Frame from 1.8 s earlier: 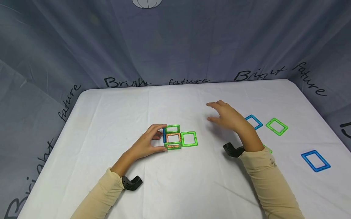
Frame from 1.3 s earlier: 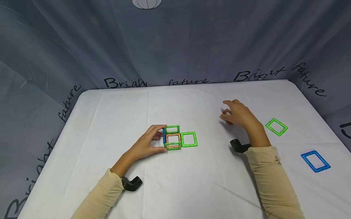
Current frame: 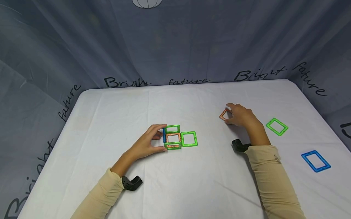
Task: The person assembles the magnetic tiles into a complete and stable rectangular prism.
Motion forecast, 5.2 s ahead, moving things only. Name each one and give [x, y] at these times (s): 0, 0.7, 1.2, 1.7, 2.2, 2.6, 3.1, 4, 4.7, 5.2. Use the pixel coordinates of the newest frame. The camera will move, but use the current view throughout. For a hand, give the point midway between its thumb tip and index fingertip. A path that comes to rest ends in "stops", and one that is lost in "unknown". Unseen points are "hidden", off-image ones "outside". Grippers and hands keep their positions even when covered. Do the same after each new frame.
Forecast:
orange square magnetic tile: [228, 116] [216, 114] [204, 117] [185, 126] [171, 133] stops
right hand: [231, 113] [219, 113] [206, 118] [186, 127] [172, 133] [172, 134] [172, 134] [173, 135] [182, 126] [179, 128]

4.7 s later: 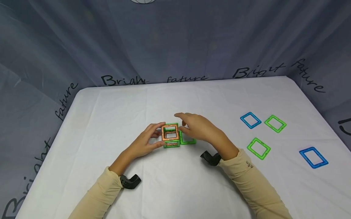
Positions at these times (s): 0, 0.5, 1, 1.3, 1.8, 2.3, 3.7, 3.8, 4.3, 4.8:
right hand: [180, 124] [178, 126] [178, 126] [181, 124] [202, 112] [241, 105] [261, 119] [261, 119] [260, 118] [255, 111]

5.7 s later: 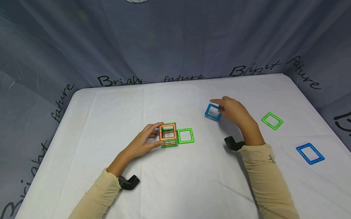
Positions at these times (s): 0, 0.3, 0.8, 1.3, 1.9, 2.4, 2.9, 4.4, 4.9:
blue square magnetic tile: [213, 112] [202, 113] [189, 119] [185, 122] stops
right hand: [219, 107] [208, 109] [194, 116] [189, 120] [187, 121] [188, 122] [188, 121] [265, 116] [277, 118]

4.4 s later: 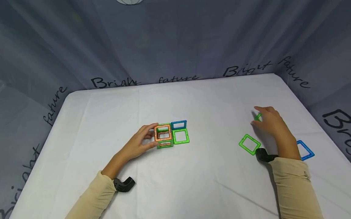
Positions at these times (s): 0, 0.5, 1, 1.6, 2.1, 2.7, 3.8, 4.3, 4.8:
green square magnetic tile: [263, 120] [265, 119] [264, 119] [264, 119] [265, 120] [264, 119] [227, 119] [197, 124] [183, 140]
right hand: [258, 115] [269, 117] [268, 117] [268, 115] [272, 113] [270, 114] [231, 114] [201, 122] [186, 136]

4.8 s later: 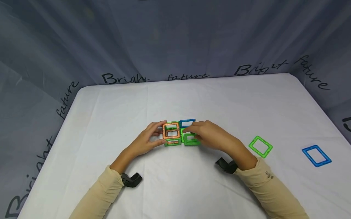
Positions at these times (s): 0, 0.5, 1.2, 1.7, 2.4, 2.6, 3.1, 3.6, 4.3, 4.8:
right hand: [194, 135] [191, 136] [189, 133] [189, 132] [192, 135] [192, 135] [202, 135] [222, 135] [251, 136] [260, 143]

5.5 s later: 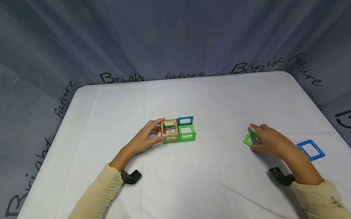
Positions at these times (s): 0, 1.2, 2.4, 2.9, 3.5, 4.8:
green square magnetic tile: [254, 141] [192, 124] [185, 126] stops
right hand: [255, 138] [194, 124] [186, 127] [187, 127] [187, 127] [253, 133]

